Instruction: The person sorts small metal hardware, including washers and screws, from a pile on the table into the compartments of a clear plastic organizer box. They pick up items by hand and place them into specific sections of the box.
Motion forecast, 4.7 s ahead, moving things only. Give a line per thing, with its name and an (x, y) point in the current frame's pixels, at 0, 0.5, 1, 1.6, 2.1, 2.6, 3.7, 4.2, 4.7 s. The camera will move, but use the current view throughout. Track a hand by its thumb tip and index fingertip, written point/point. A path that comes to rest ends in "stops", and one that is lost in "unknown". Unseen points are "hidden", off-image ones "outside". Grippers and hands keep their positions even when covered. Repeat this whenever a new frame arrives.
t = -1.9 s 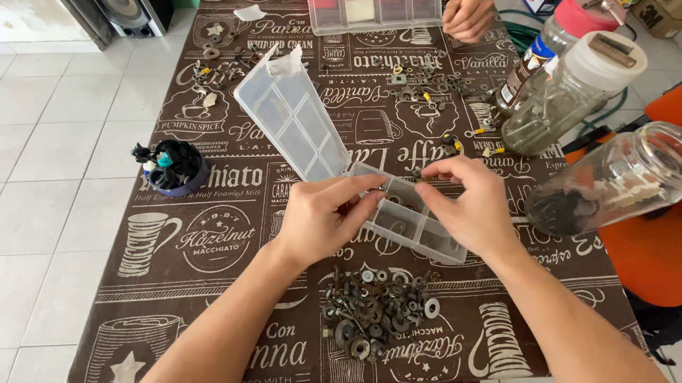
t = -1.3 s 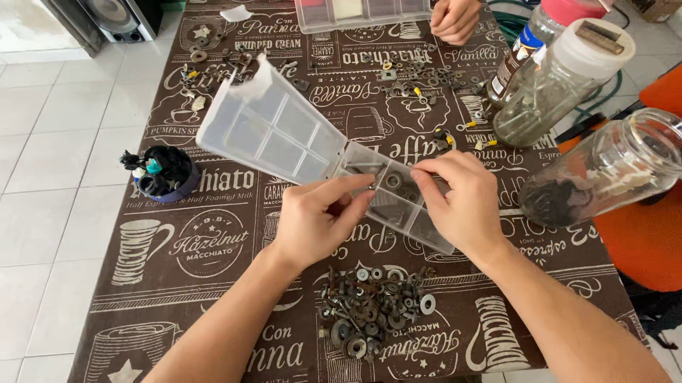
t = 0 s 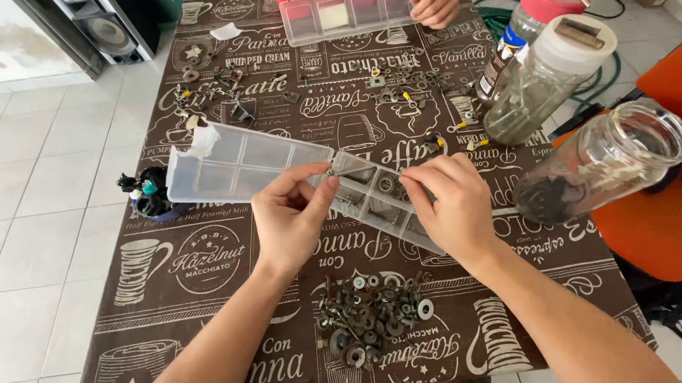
clear plastic organizer box with hinged lid: (375, 196) (376, 195) (376, 198) (377, 195) (375, 193) (369, 194) (367, 186) (363, 182) (352, 186)
left hand: (335, 185)/(329, 173) (340, 191)/(334, 181) (345, 200)/(341, 195) (342, 200)/(338, 193) (343, 200)/(339, 199) (353, 200)/(343, 201) (357, 213)/(343, 201) (349, 195)/(332, 198) (334, 191)/(316, 195)
right hand: (410, 177)/(403, 179) (404, 179)/(401, 179) (409, 177)/(403, 179) (410, 176)/(406, 177) (412, 177)/(403, 175) (395, 182)/(400, 174) (395, 251)/(381, 250) (395, 210)/(393, 208) (403, 192)/(395, 195)

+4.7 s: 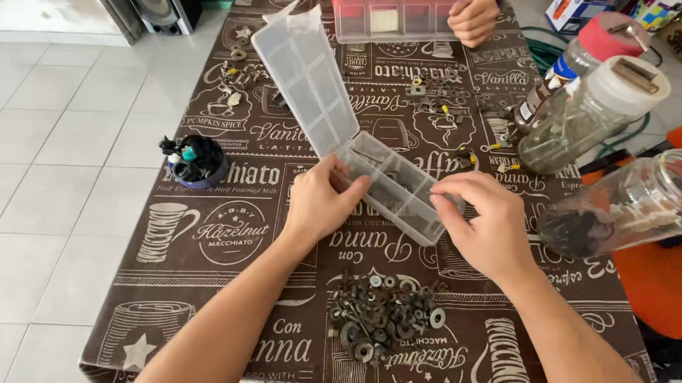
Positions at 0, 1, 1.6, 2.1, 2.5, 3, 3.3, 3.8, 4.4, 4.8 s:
clear plastic organizer box with hinged lid: (390, 185) (386, 202) (387, 202) (390, 208) (385, 216) (377, 206) (387, 213) (390, 205) stops
left hand: (368, 187)/(348, 189) (364, 189)/(355, 166) (366, 191)/(354, 194) (368, 199)/(348, 210) (381, 252)/(339, 229) (388, 235)/(352, 219) (401, 227)/(368, 229) (383, 275)/(387, 270) (390, 283)/(393, 275) (405, 239)/(413, 230)
right hand: (439, 200)/(431, 202) (422, 212)/(414, 212) (421, 215)/(416, 207) (432, 211)/(429, 202) (426, 199)/(447, 207) (428, 197)/(437, 188) (429, 196)/(435, 202) (400, 271)/(400, 272) (393, 285)/(390, 284) (417, 243)/(411, 234)

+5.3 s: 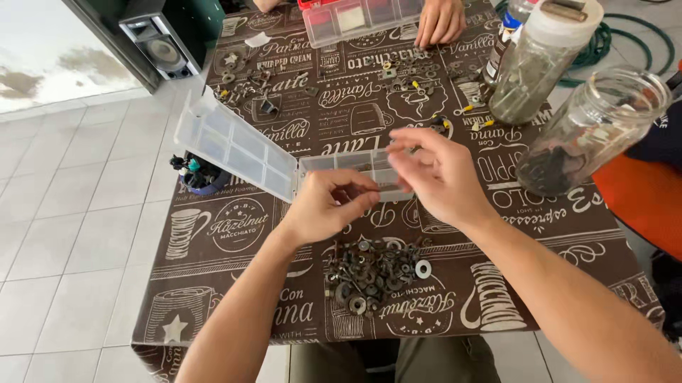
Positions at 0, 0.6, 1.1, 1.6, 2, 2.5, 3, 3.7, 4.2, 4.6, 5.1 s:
clear plastic organizer box with hinged lid: (352, 170) (352, 170) (352, 170) (352, 170) (352, 170) (352, 173) (359, 181) (357, 183) (356, 178) (366, 183) (362, 168)
left hand: (377, 203)/(378, 195) (398, 225)/(402, 219) (393, 220)/(396, 216) (369, 187)/(371, 191) (372, 188)/(372, 193) (373, 204)/(368, 200) (382, 212)/(374, 213) (328, 173)/(333, 123) (369, 187)/(362, 155) (383, 213)/(365, 160) (381, 197)/(354, 149)
right hand: (393, 165)/(388, 144) (429, 118)/(415, 125) (424, 188)/(422, 181) (429, 202)/(425, 199) (432, 208)/(430, 207) (423, 177)/(420, 179) (404, 168)/(399, 166) (388, 175)/(384, 169) (367, 202)/(370, 169) (391, 179)/(397, 161) (421, 125)/(474, 57)

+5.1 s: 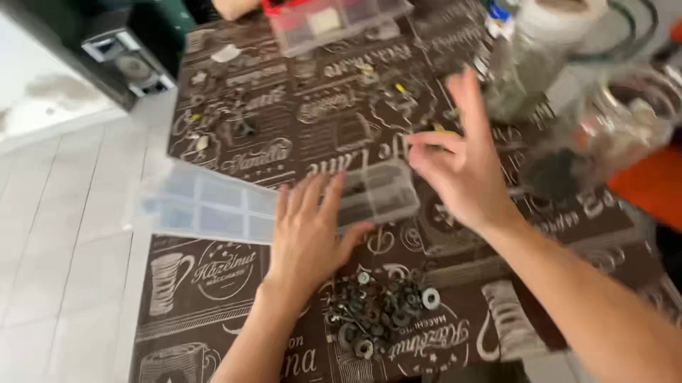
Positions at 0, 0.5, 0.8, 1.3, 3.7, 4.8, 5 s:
clear plastic organizer box with hinged lid: (352, 199) (350, 202) (348, 202) (347, 200) (335, 216) (333, 225) (333, 225)
left hand: (375, 227)/(342, 176) (367, 229)/(342, 175) (366, 231)/(337, 170) (371, 235)/(342, 170) (352, 223)/(347, 212) (346, 223)/(286, 160) (344, 221)/(287, 160)
right hand: (415, 152)/(470, 75) (427, 202)/(425, 207) (441, 221)/(434, 218) (419, 236)/(420, 240) unknown

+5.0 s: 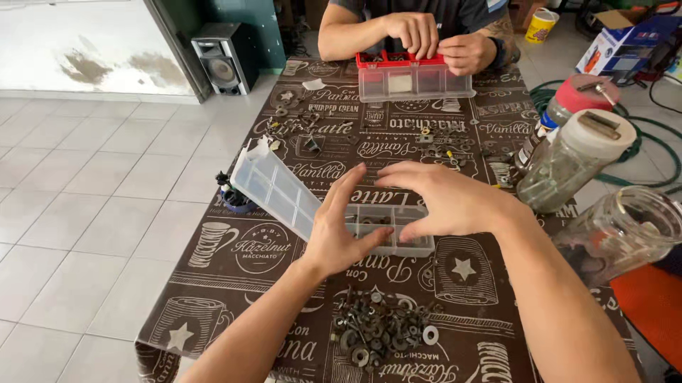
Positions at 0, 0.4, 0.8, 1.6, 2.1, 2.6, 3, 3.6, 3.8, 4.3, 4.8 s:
left hand: (391, 233)/(363, 172) (384, 221)/(364, 176) (379, 210)/(372, 195) (374, 208)/(363, 185) (377, 223)/(357, 170) (359, 204)/(357, 172) (340, 193)/(350, 181) (301, 193)/(342, 161) (322, 199)/(354, 187) (335, 189)/(352, 169) (363, 205)/(357, 175)
right hand: (398, 246)/(375, 187) (390, 227)/(378, 168) (396, 223)/(391, 155) (383, 201)/(388, 158) (371, 215)/(354, 184) (374, 206)/(363, 187) (365, 217)/(349, 178) (371, 204)/(364, 189) (365, 197)/(356, 178) (356, 228)/(343, 215) (359, 246)/(354, 240)

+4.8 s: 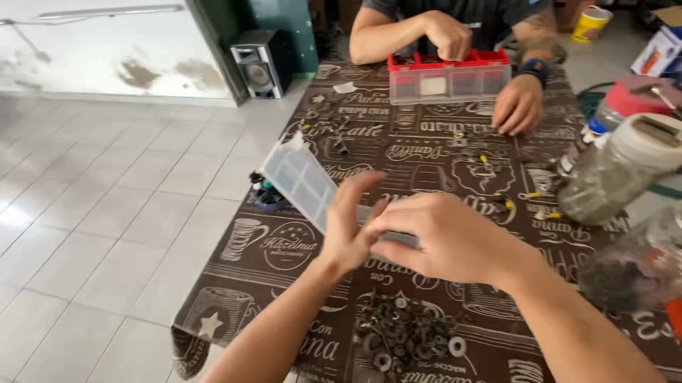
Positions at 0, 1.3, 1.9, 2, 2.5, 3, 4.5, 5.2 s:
left hand: (387, 209)/(382, 178) (396, 217)/(359, 159) (402, 230)/(366, 163) (402, 230)/(366, 163) (404, 226)/(362, 161) (406, 227)/(369, 163) (401, 220)/(370, 164) (402, 222)/(372, 165)
right hand: (380, 250)/(376, 244) (394, 260)/(373, 183) (403, 246)/(375, 171) (403, 246)/(376, 172) (398, 262)/(379, 187) (398, 264)/(383, 194) (421, 207)/(411, 133) (402, 216)/(393, 149)

